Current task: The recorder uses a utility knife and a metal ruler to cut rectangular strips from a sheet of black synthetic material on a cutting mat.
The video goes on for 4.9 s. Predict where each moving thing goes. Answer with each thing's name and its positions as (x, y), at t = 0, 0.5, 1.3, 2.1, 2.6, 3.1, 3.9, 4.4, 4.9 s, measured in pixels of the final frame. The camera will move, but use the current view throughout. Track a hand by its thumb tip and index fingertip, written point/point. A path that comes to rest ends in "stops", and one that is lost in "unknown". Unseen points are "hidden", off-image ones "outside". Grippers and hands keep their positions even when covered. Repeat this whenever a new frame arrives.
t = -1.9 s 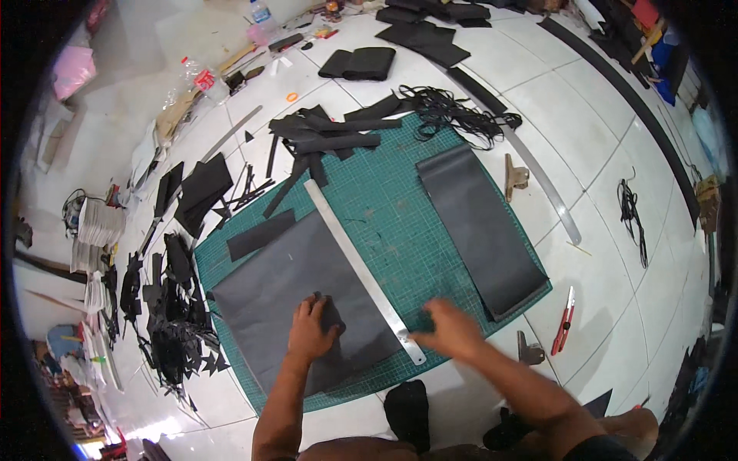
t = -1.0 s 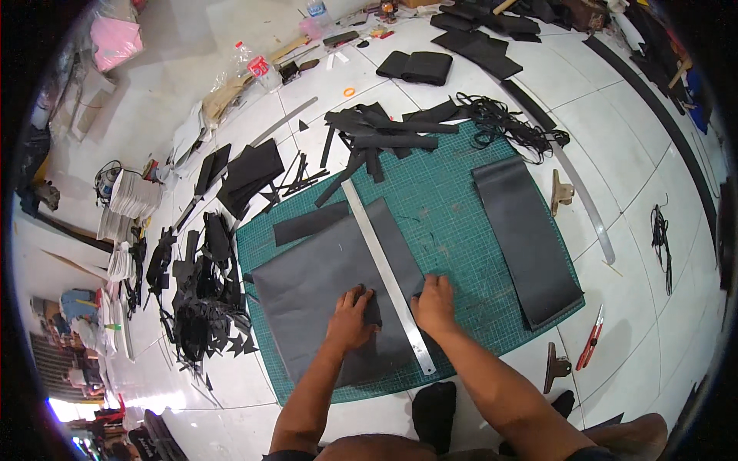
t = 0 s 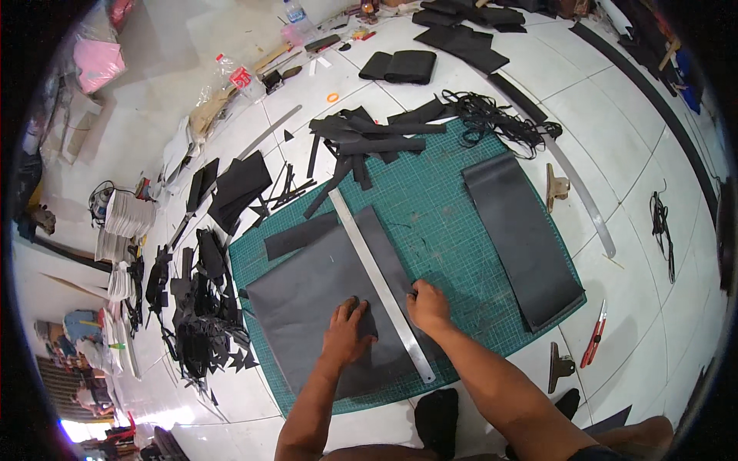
large black synthetic sheet: (331, 302) (372, 286) (383, 290) (374, 291) (386, 287) stops
metal ruler: (382, 286) (382, 286) (382, 286) (431, 255) (391, 265) (389, 272) (395, 277) stops
narrow black offcut strip: (301, 235) (301, 235) (296, 210) (251, 218) stops
left hand: (372, 339)/(365, 302) (387, 300)/(371, 275) (288, 221)/(278, 214) (391, 284)/(369, 250) (386, 283)/(365, 245) (382, 279)/(358, 229) (379, 271)/(362, 220) stops
right hand: (409, 295)/(416, 289) (460, 261)/(463, 254) (460, 267)/(465, 259) (455, 287)/(468, 267) (430, 333)/(438, 314) (428, 355)/(438, 331) (433, 365)/(447, 340) (445, 369)/(453, 346) (441, 370)/(449, 346)

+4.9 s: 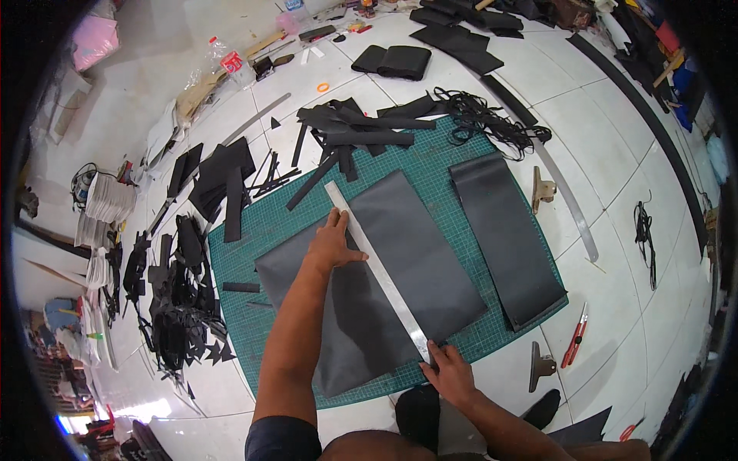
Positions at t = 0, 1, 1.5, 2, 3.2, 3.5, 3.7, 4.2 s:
red utility knife: (575, 337) (575, 337) (575, 337) (575, 337) (575, 337) (575, 337) (576, 331) (594, 273)
left hand: (365, 262)/(341, 211) (359, 263)/(339, 208) (360, 262)/(339, 207) (356, 261)/(336, 207) (368, 278)/(345, 221) unknown
right hand: (423, 367)/(431, 343) (425, 374)/(437, 356) (425, 375)/(436, 356) (424, 376)/(436, 356) (425, 374)/(434, 355) (465, 348)/(474, 336) (572, 320)/(593, 316) (577, 289)/(583, 279)

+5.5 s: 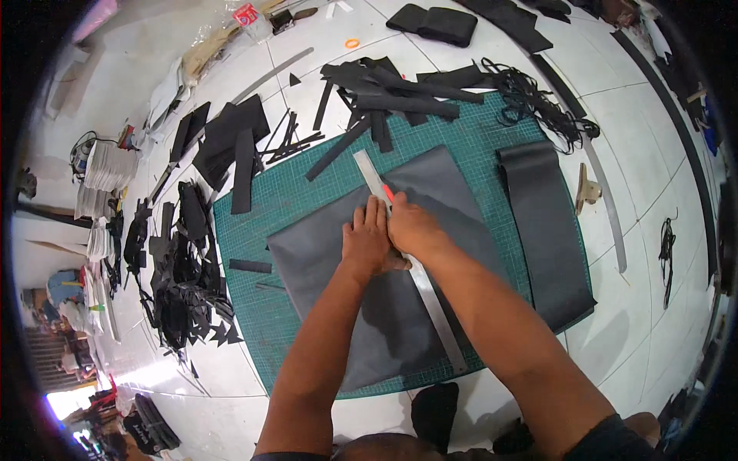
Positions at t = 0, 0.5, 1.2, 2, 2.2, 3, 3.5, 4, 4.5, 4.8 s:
red utility knife: (389, 194) (431, 286) (480, 365) (392, 200) (389, 201) (393, 204) (461, 351) (497, 275) (490, 228) (481, 234)
right hand: (395, 217)/(401, 210) (438, 310)/(444, 298) (487, 388)/(495, 375) (400, 226)/(408, 218) (400, 224)/(408, 215) (404, 223)/(411, 217) (466, 377)/(476, 364) (490, 297)/(504, 290) (473, 249)/(493, 241) (479, 258)/(491, 246)

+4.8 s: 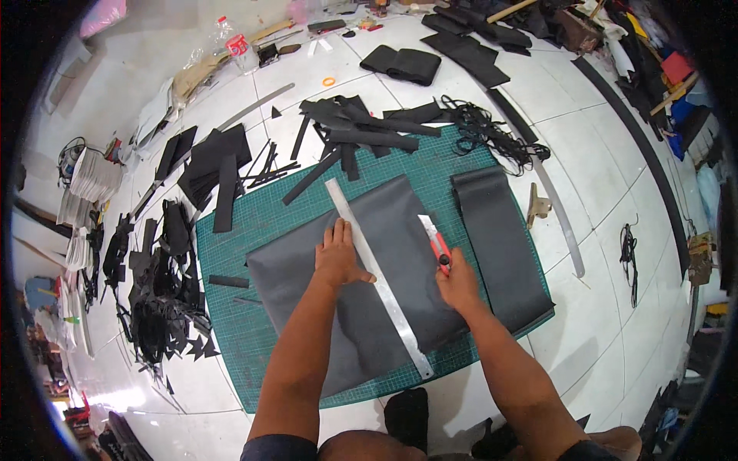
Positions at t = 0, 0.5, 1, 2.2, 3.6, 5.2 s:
large black synthetic sheet: (326, 300) (326, 300) (326, 300) (318, 297) (604, 213) (604, 213)
metal ruler: (379, 280) (377, 281) (380, 283) (586, 203) (619, 304) hidden
red utility knife: (437, 244) (536, 195) (539, 251) (638, 293) (599, 357) (606, 352)
wide black rectangular strip: (415, 263) (482, 222) (501, 257) stops
left hand: (371, 284)/(345, 222) (365, 282)/(341, 220) (367, 282)/(343, 220) (274, 330)/(259, 307) (531, 205)/(512, 190) (419, 201)/(396, 197)
right hand: (439, 269)/(449, 258) (522, 225)/(531, 202) (527, 265)/(538, 259) (624, 313)/(631, 305) (581, 365)/(589, 363) (541, 149)/(539, 155)

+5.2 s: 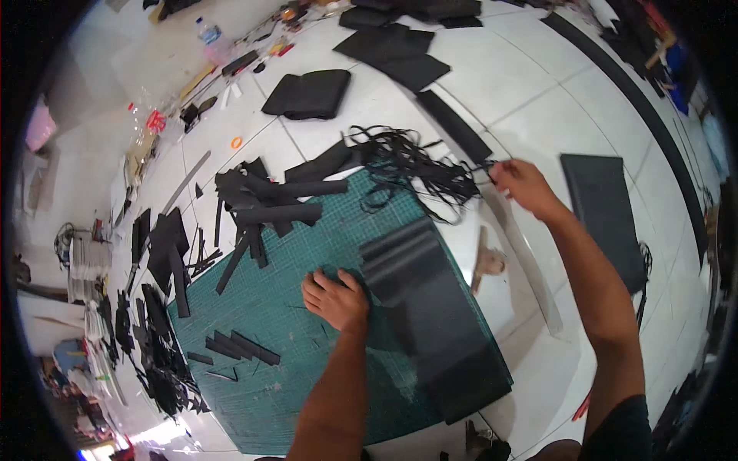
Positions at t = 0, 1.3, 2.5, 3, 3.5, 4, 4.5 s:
stack of short black rectangular pieces: (392, 56) (414, 57) (520, 28) (335, 351) (307, 402) (308, 416) (309, 416)
left hand: (340, 271)/(315, 271) (355, 295)/(331, 292) (348, 270)/(322, 268) (293, 350)/(297, 330) (319, 426)/(319, 423) (353, 403)/(357, 395) (350, 406)/(357, 403)
right hand: (492, 171)/(495, 176) (455, 110)/(454, 102) (583, 83)/(583, 84) (400, 383)/(390, 361) (358, 393)/(366, 374) (355, 425)/(360, 398) (357, 417)/(364, 398)

